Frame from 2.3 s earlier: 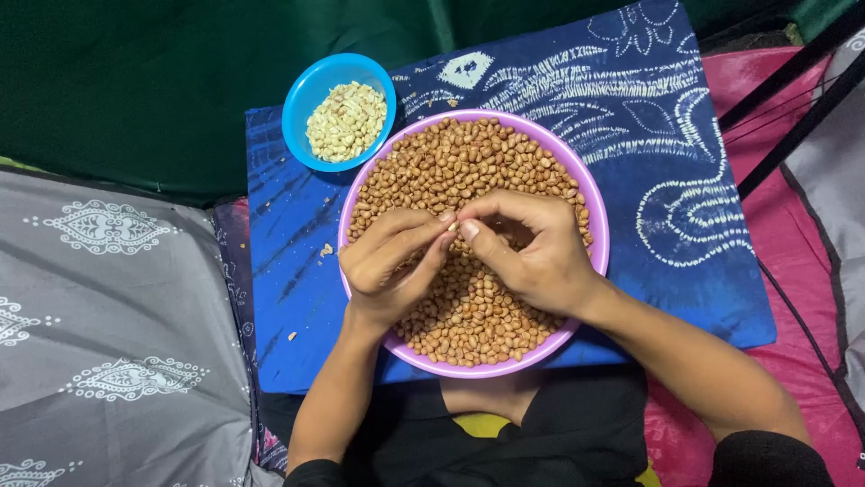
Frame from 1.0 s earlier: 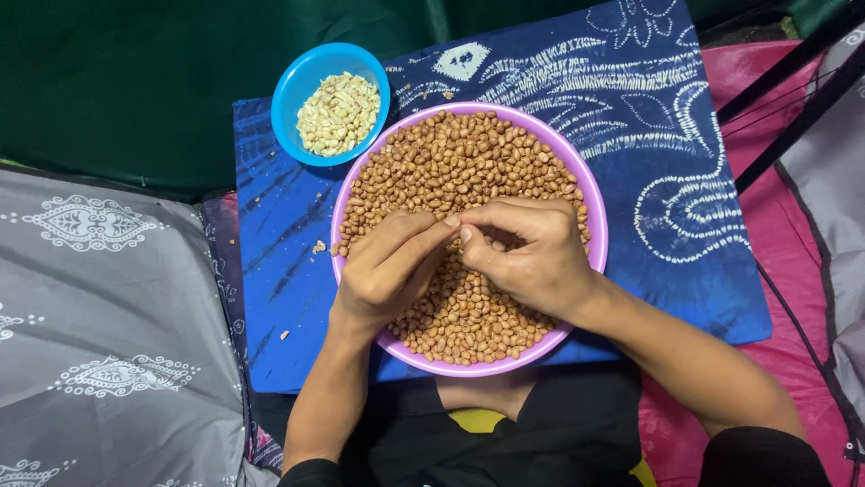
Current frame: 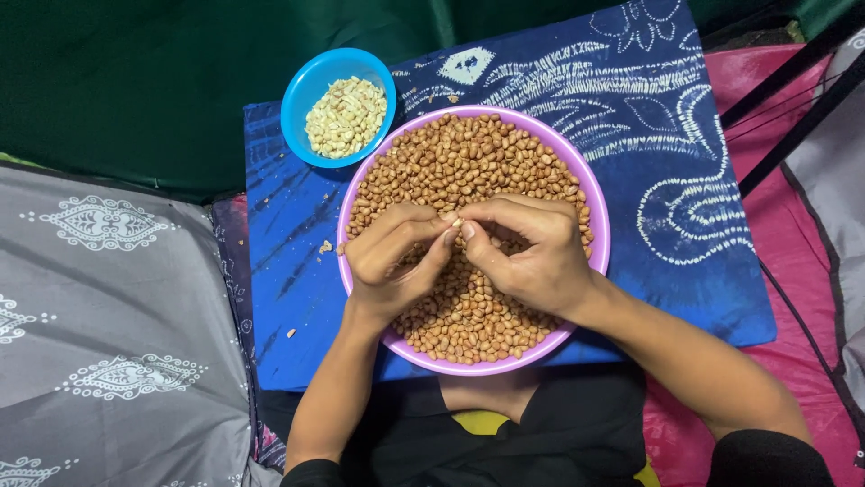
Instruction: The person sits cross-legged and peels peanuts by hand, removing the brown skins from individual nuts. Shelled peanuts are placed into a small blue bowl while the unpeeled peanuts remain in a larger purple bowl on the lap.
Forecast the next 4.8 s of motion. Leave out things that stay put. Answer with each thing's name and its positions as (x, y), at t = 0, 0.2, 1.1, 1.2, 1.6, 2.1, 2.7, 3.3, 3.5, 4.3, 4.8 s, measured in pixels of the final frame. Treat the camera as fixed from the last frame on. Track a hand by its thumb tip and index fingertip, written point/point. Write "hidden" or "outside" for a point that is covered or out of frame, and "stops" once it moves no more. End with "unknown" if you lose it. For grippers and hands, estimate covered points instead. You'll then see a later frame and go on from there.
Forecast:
right hand: (470, 222)/(453, 225) (468, 222)/(453, 223) (470, 221)/(456, 225) (473, 224)/(456, 226) (469, 230)/(454, 229) (466, 230)/(456, 229) (471, 223)/(457, 227) (461, 228)/(470, 241) (463, 224)/(451, 216) (470, 223)/(456, 228) (471, 221)/(459, 225)

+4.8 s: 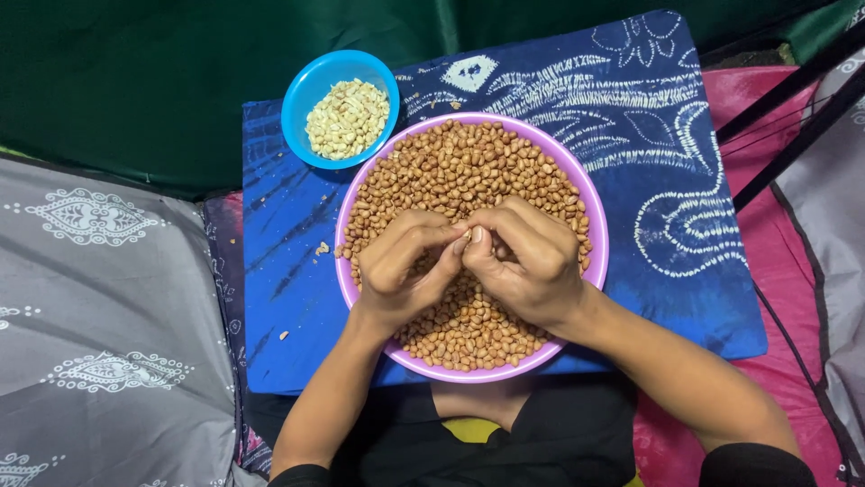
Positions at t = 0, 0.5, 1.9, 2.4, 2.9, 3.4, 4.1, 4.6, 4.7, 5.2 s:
right hand: (477, 223)/(465, 226) (474, 232)/(459, 229) (481, 231)/(456, 230) (478, 231)/(457, 236) (475, 231)/(453, 233) (474, 239)/(451, 238) (476, 235)/(456, 235) (484, 229)/(467, 237) stops

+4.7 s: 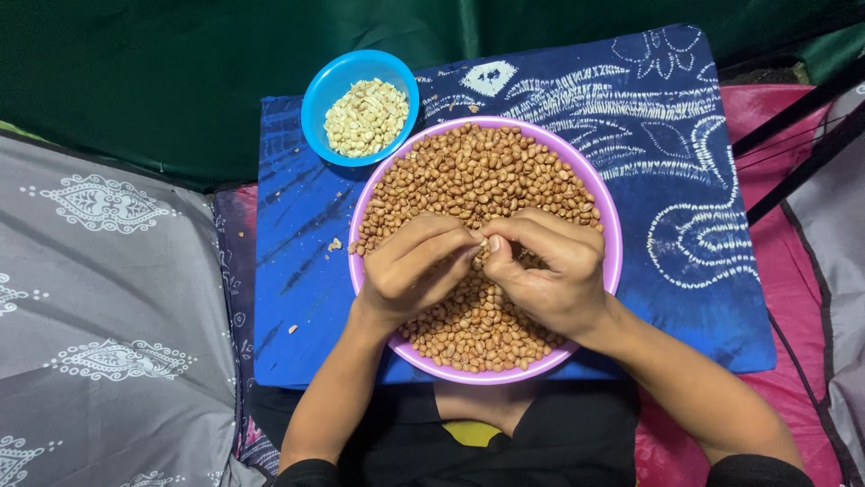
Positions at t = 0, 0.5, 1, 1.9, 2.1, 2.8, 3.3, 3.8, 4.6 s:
peanut: (484, 241) (484, 237) (486, 238) (472, 216) (469, 213) (472, 218) (478, 211) (472, 220) (468, 228)
left hand: (471, 243)/(476, 239) (470, 233)/(477, 242) (471, 236)/(480, 245) (469, 205)/(463, 206) (468, 205)/(459, 209) (469, 226)/(469, 213) (463, 216)/(473, 206) (463, 221)/(467, 214) (461, 234)/(466, 228)
right hand: (498, 232)/(478, 237) (496, 234)/(479, 239) (498, 225)/(478, 235) (489, 199)/(476, 193) (489, 202)/(476, 192) (485, 212)/(479, 199) (487, 211)/(480, 208) (484, 223)/(467, 218) (484, 230)/(476, 228)

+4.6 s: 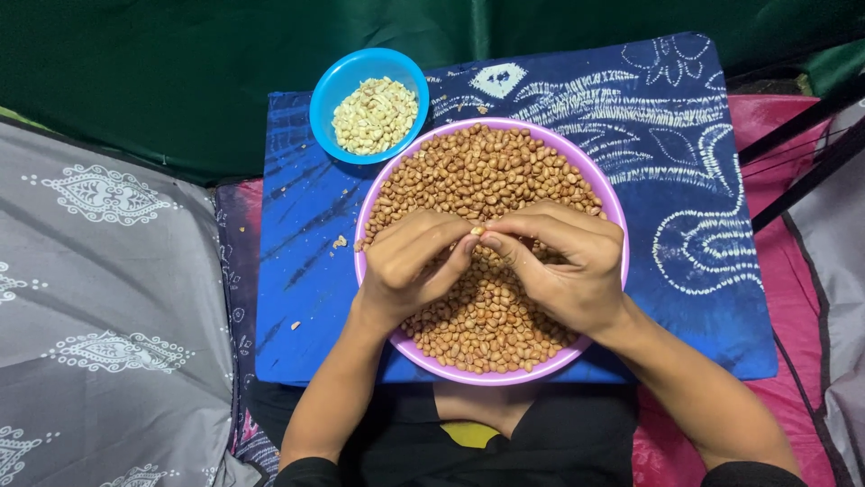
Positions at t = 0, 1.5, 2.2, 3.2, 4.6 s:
left hand: (470, 236)/(476, 230) (478, 249)/(468, 252) (476, 242)/(465, 249) (471, 234)/(479, 223) (474, 230)/(479, 222)

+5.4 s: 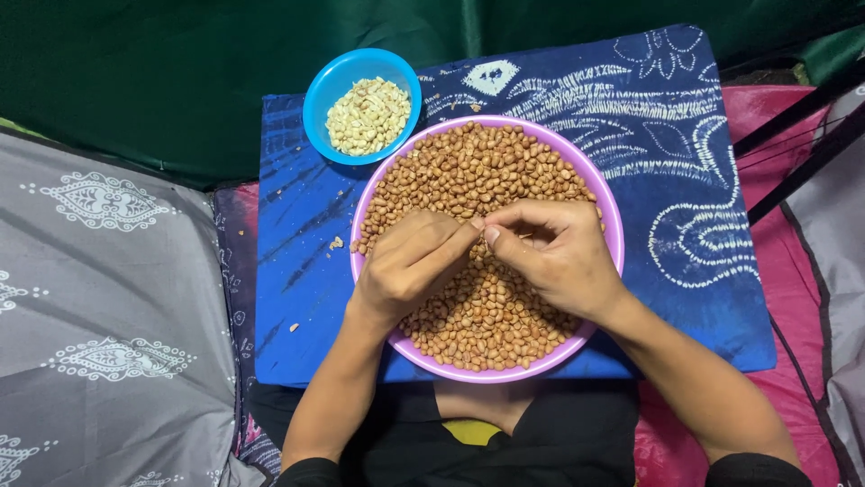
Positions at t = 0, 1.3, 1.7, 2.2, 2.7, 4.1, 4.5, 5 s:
peanut: (481, 227) (477, 232) (481, 234) (485, 237) (488, 243) (484, 251) stops
left hand: (470, 225)/(483, 227) (464, 231)/(469, 231) (472, 237)/(472, 239) (474, 238)/(477, 238) (477, 249)/(480, 243) (477, 256)/(475, 257) stops
right hand: (493, 236)/(480, 232) (495, 234)/(469, 233) (494, 232)/(472, 232) (497, 235)/(476, 227) (504, 235)/(479, 238) (496, 248)/(477, 252) stops

